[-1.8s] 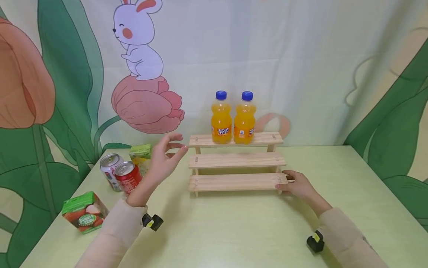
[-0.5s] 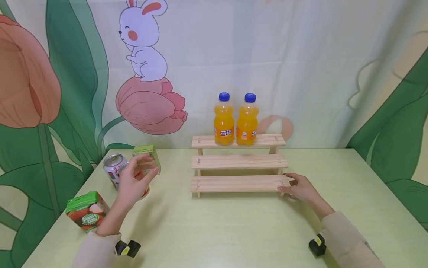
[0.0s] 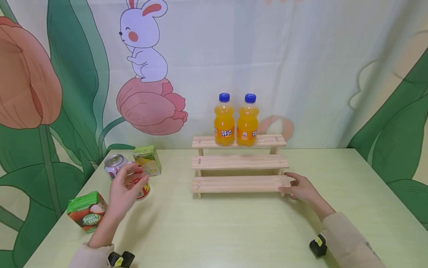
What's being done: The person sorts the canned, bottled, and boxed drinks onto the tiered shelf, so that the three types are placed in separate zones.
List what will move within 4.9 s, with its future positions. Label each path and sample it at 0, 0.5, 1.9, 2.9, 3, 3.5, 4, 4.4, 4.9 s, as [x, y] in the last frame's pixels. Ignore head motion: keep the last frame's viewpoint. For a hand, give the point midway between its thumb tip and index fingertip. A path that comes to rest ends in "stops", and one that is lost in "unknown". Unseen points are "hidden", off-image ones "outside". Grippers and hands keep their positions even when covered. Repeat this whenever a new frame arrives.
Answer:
red drink can: [136, 183] [136, 183] [134, 181] [134, 182] [135, 182] [136, 183] [136, 181] [135, 176] [136, 175]
left hand: [149, 167] [134, 167] [133, 169] [139, 170] [139, 170] [141, 170] [141, 169] [140, 166] [140, 164]

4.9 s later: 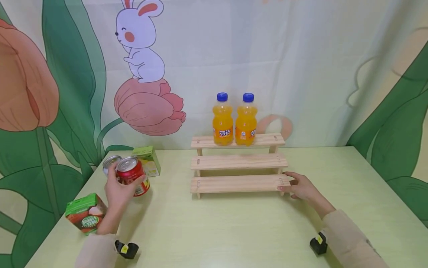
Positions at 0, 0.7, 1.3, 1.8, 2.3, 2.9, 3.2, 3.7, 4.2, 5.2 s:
red drink can: [132, 176] [133, 172] [133, 171] [133, 169] [138, 168] [144, 168] [147, 167] [156, 163] [166, 162] [192, 164]
left hand: [139, 165] [139, 163] [140, 160] [140, 159] [145, 158] [151, 159] [152, 157] [162, 153] [172, 152] [197, 155]

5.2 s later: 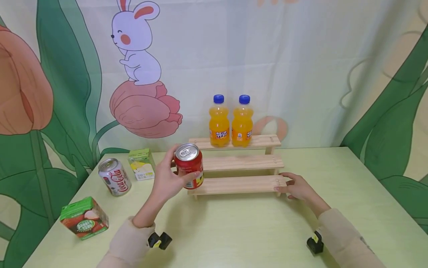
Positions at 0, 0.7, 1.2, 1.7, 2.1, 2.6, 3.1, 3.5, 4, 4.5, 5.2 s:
red drink can: [189, 166] [204, 162] [213, 156] [222, 151] [230, 149] [239, 149] [242, 151] stops
left hand: [194, 157] [207, 153] [216, 148] [225, 143] [233, 142] [240, 142] stops

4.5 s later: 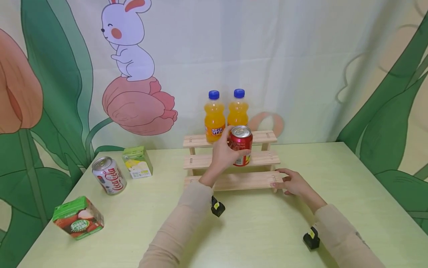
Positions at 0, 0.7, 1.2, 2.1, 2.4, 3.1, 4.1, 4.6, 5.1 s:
left hand: [242, 138] [239, 138] [233, 140] [223, 151] [216, 153] [201, 157] [180, 162] [167, 158] [149, 154]

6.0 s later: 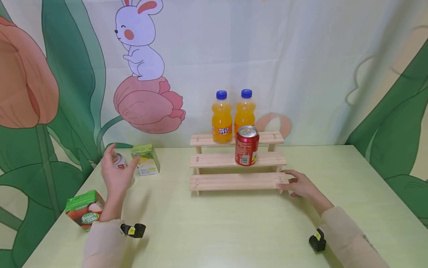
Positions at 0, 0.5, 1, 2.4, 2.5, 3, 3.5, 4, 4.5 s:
silver Coca-Cola can: [120, 165] [120, 165] [117, 171] [118, 170] [118, 170] [119, 170] [119, 165] [119, 161] [123, 157]
left hand: [133, 149] [122, 155] [120, 158] [124, 159] [124, 159] [124, 159] [125, 154] [125, 151] [129, 148]

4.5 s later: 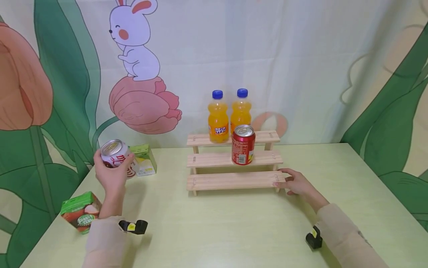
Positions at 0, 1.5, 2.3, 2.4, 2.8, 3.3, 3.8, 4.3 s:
silver Coca-Cola can: [118, 158] [141, 159] [153, 160] [155, 160] [162, 159] [170, 156] [179, 153] [187, 151]
left hand: [125, 149] [148, 149] [161, 151] [162, 151] [169, 150] [177, 148] [185, 145] [192, 142]

